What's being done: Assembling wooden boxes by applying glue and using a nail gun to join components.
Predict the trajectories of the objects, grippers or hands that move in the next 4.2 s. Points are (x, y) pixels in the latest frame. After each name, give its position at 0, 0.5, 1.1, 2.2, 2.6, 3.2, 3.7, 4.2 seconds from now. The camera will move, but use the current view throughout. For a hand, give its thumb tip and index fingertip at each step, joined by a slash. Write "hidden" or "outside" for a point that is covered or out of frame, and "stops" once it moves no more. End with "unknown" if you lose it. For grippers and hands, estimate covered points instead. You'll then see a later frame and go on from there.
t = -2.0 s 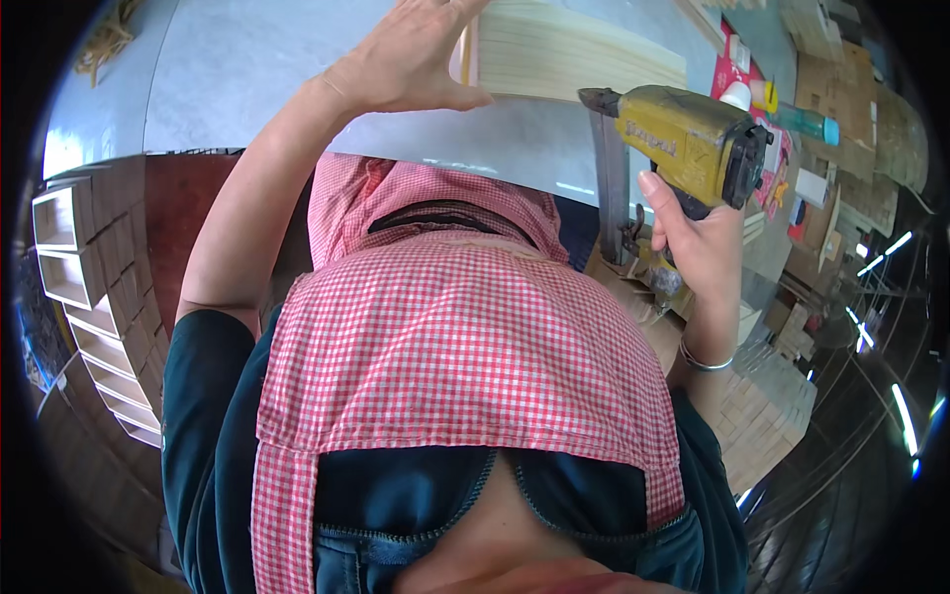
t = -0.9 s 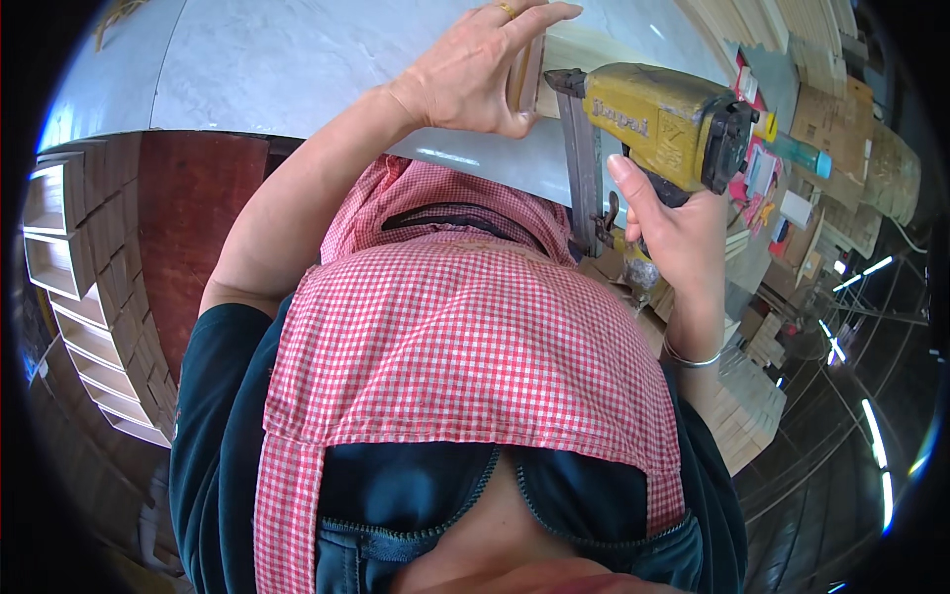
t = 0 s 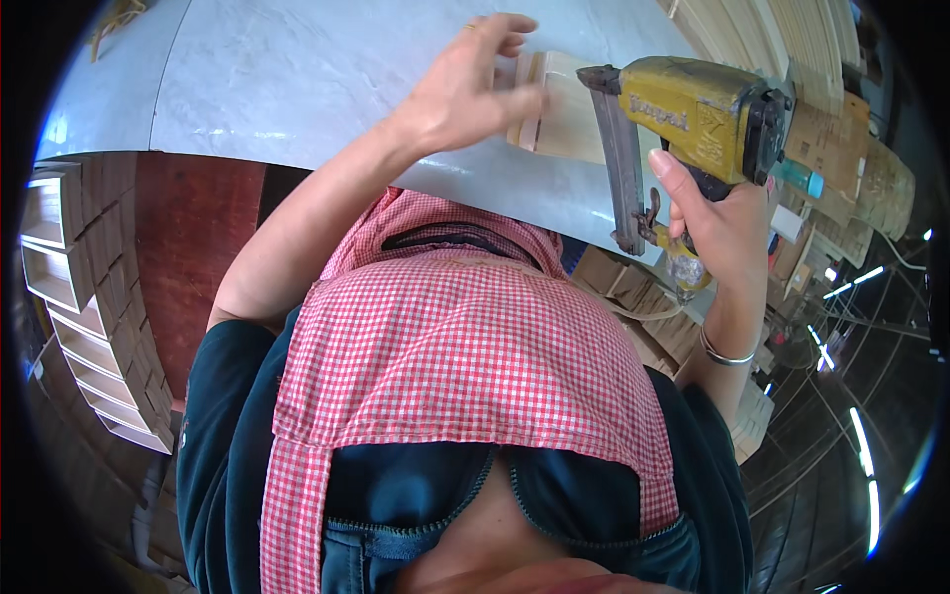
yellow nail gun: (690, 119) (684, 101) (734, 136) (732, 140) (738, 125) (711, 214) hidden hidden
wooden box with bottom panel: (579, 111) (577, 110) (614, 123) (598, 121) (602, 122) (564, 22) (306, 6) (59, 359)
left hand: (548, 116)/(549, 28) (547, 74)/(521, 48) (594, 112)/(620, 71) (604, 146)/(633, 95) (602, 147)/(636, 96) outside/(527, 5) (371, 123)/(374, 82) (85, 330)/(76, 324)
right hand: (657, 166)/(666, 160) (657, 141)/(665, 143) (707, 161)/(710, 167) (712, 166)/(714, 175) (724, 152)/(727, 161) (693, 226)/(708, 226) (711, 199)/(726, 196) (674, 98)/(688, 86)

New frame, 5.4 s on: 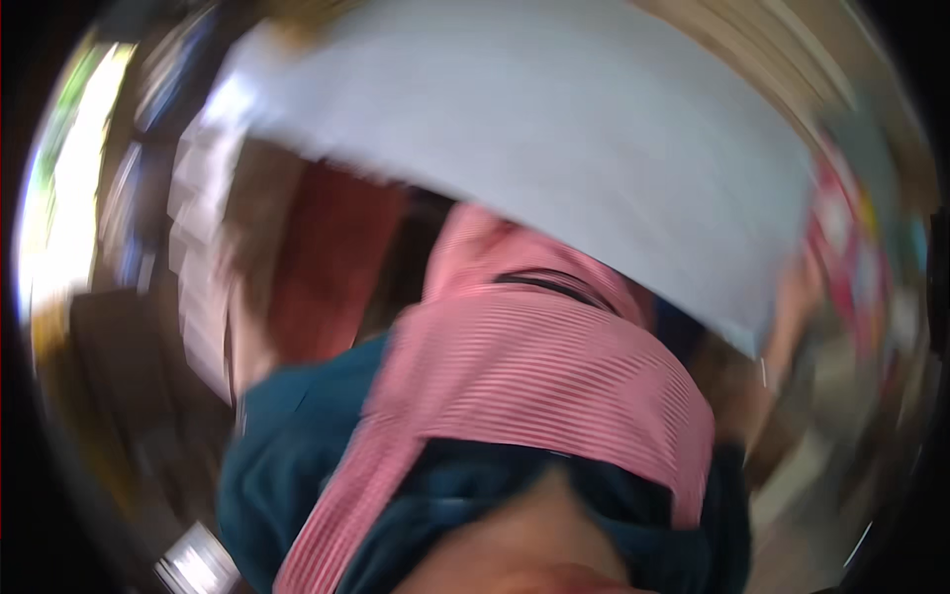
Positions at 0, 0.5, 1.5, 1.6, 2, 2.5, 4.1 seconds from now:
folding wooden strip frame: hidden hidden (623, 25) (632, 29) (670, 60) (615, 43) (587, 75)
left hand: (274, 230)/(254, 215) (234, 269)/(228, 270) (244, 166)/(215, 145) (309, 95)/(285, 52) outside (430, 32)/(424, 35) (498, 61)/(493, 28)
right hand: (788, 260)/(794, 248) (796, 200)/(801, 194) (756, 146)/(760, 123) (766, 161)/(771, 140) (809, 220)/(811, 202) (773, 170)/(775, 162) unknown

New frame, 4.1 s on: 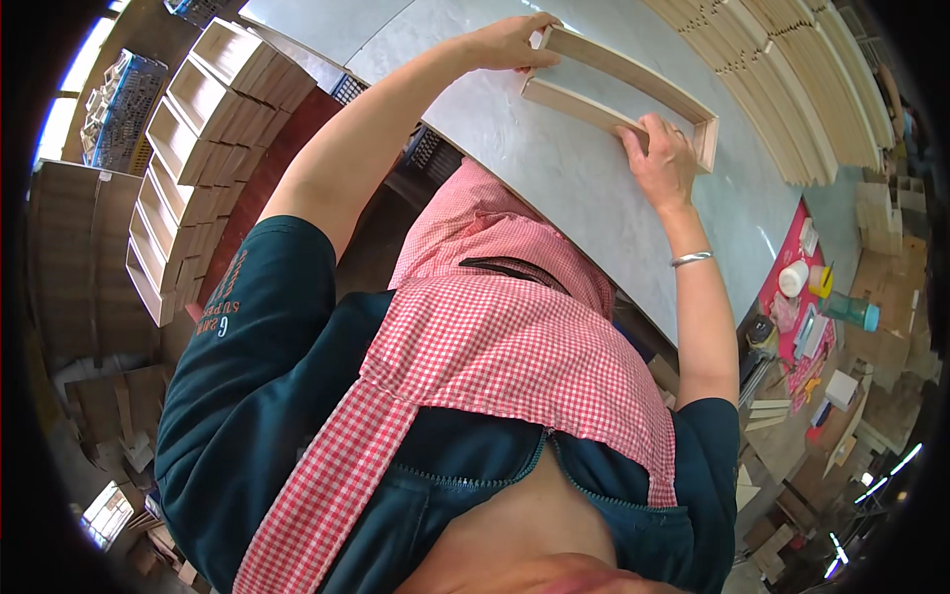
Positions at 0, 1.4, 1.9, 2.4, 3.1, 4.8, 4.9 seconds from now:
folding wooden strip frame: (620, 98) (620, 129) (629, 137) stops
tan rubber band: hidden hidden outside (645, 59) (640, 75) (614, 178) (615, 176)
left hand: (553, 59)/(556, 33) (556, 135)/(583, 69) (554, 139)/(580, 75) (541, 136)/(574, 66) (539, 132)/(571, 59) (529, 130)/(559, 63) (528, 130)/(559, 62)

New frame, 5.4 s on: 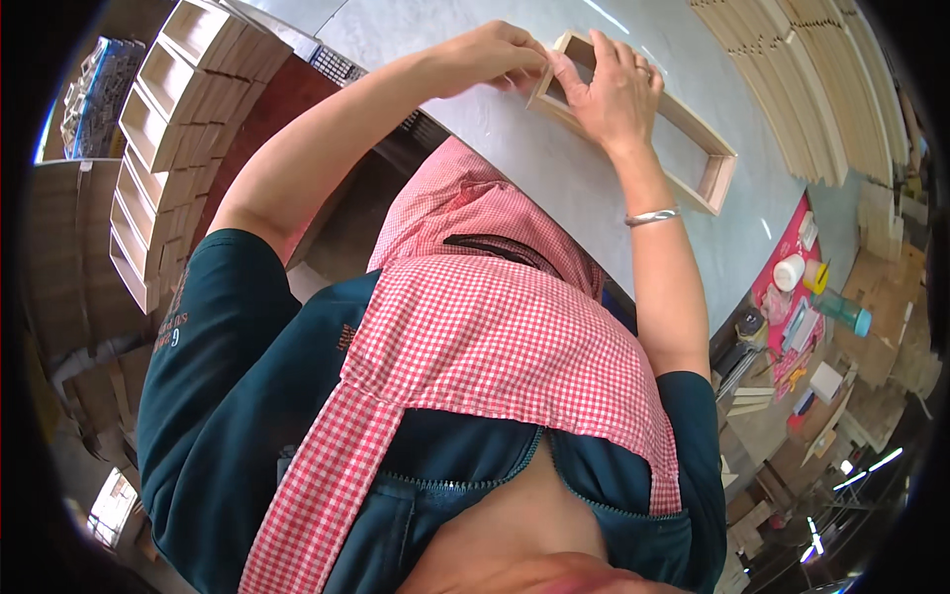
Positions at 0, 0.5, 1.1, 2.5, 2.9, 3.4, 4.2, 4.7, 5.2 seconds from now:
folding wooden strip frame: (635, 125) (631, 123) (636, 126) (640, 124) (623, 115) (579, 31) (294, 16) outside (550, 39)
tan rubber band: (572, 125) (567, 124) (557, 127) (621, 151) (601, 144) (593, 65) hidden hidden (565, 87)
pink rag: (775, 304) (775, 304) (775, 304) (775, 304) (781, 306) (787, 308) (639, 166) (567, 33) (688, 238)
left hand: (541, 74)/(542, 66) (534, 76)/(526, 85) (529, 92)/(524, 83) (533, 61)/(546, 35) (522, 88)/(554, 40) (527, 55)/(542, 41) (319, 43)/(310, 26) (336, 32)/(330, 13) (472, 78)/(486, 60)
right hand: (547, 62)/(592, 37) (547, 60)/(593, 36) (538, 58)/(582, 41) (701, 207)/(700, 188) (783, 251)/(799, 251) (795, 292)/(798, 289) (607, 187)/(622, 143) (551, 58)/(559, 31) (674, 240)/(688, 222)

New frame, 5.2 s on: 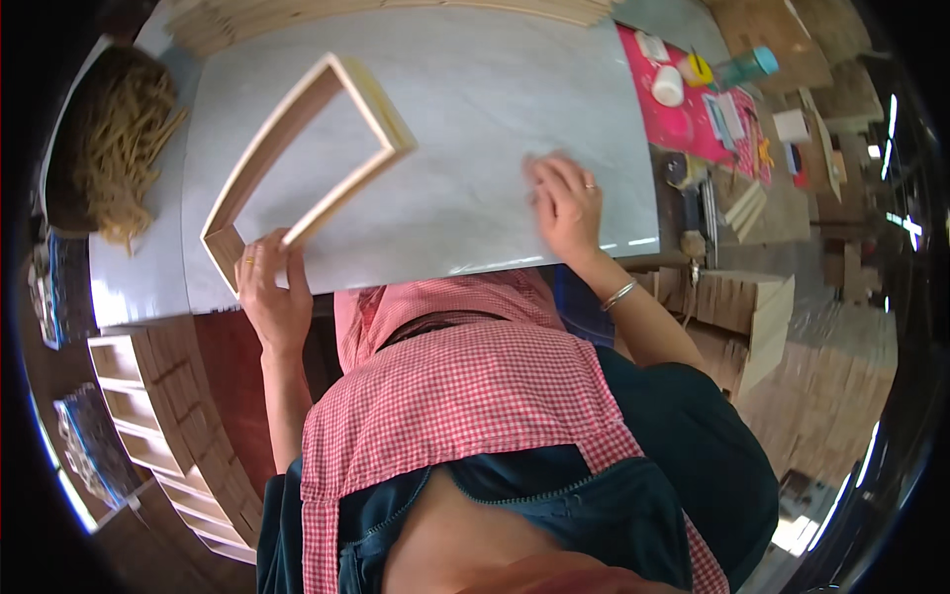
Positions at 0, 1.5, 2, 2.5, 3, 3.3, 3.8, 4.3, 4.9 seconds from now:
folding wooden strip frame: (304, 171) (422, 157) stops
tan rubber band: (350, 186) hidden (436, 174) stops
pink rag: (546, 178) hidden (645, 93) (628, 48) (647, 110) (694, 115) (684, 123) stops
white glue bottle with red nozzle: (668, 85) (473, 121) (493, 106) (435, 140) (442, 150) (437, 122) (515, 98) (532, 60) (442, 127)
left hand: (290, 252)/(284, 234) (557, 134)/(528, 106) (530, 113)/(531, 77) (494, 140)/(479, 92) (497, 155)/(477, 104) (523, 138)/(485, 112) (507, 158)/(491, 120) (451, 188)/(448, 152) (468, 228)/(458, 184)
right hand: (546, 185)/(541, 162) (658, 89)/(678, 82) (622, 74)/(620, 73) (630, 52)/(629, 49) (649, 113)/(633, 107) (680, 106)/(678, 95) (527, 153)/(531, 104) (520, 118)/(533, 77) (419, 147)/(432, 116)

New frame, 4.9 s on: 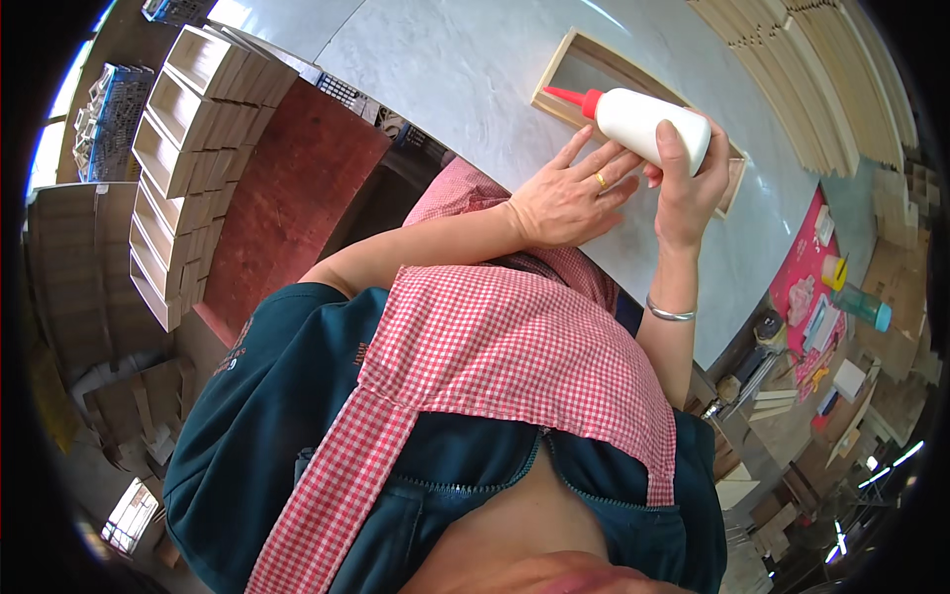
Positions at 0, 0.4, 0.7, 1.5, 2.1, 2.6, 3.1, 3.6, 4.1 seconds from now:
white glue bottle with red nozzle: (647, 126) (648, 116) (654, 98) (697, 98) (757, 173) (781, 214) (778, 250) (759, 255) (644, 136)
left hand: (609, 217)/(638, 180) (610, 218)/(629, 184) (611, 219)/(627, 186) (608, 214)/(622, 184) (606, 211)/(617, 183) (604, 209)/(610, 183) (605, 208)/(610, 182) (608, 209)/(620, 183) (609, 210)/(622, 182)
right hand: (661, 129)/(679, 117) (656, 118)/(682, 108) (659, 98)/(689, 94) (699, 93)/(728, 102) (765, 170)/(781, 181) (791, 214)/(801, 226) (789, 249)/(799, 259) (771, 258)/(773, 255) (653, 137)/(680, 134)

